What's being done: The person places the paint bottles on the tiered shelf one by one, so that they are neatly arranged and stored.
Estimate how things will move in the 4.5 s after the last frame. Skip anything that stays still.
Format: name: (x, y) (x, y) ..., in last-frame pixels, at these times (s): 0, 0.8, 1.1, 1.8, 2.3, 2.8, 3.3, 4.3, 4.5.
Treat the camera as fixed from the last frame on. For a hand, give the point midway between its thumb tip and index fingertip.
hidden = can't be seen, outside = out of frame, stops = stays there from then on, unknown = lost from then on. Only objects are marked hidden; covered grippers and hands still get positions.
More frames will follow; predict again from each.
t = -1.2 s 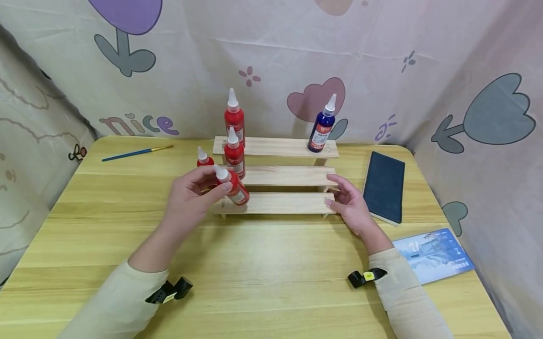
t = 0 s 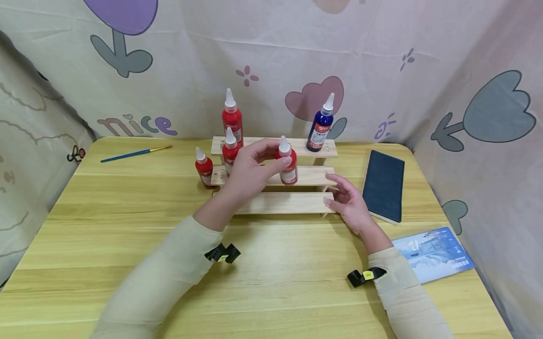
red paint bottle: (288, 164) (313, 158) (316, 159) stops
left hand: (284, 150) (317, 145) (319, 146) (322, 144) (312, 147) (295, 166) (270, 180) (181, 161) (179, 158)

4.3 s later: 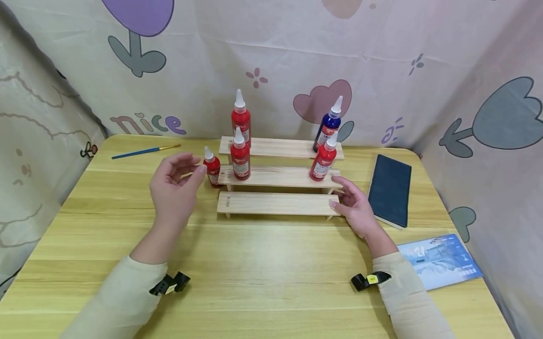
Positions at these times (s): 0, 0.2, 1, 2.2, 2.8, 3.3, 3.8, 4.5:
red paint bottle: (212, 168) (212, 168) (212, 169) (197, 175) (200, 182) (223, 187) (235, 190) (238, 190)
left hand: (191, 159) (188, 156) (204, 157) (183, 158) (183, 165) (209, 172) (229, 176) (233, 177)

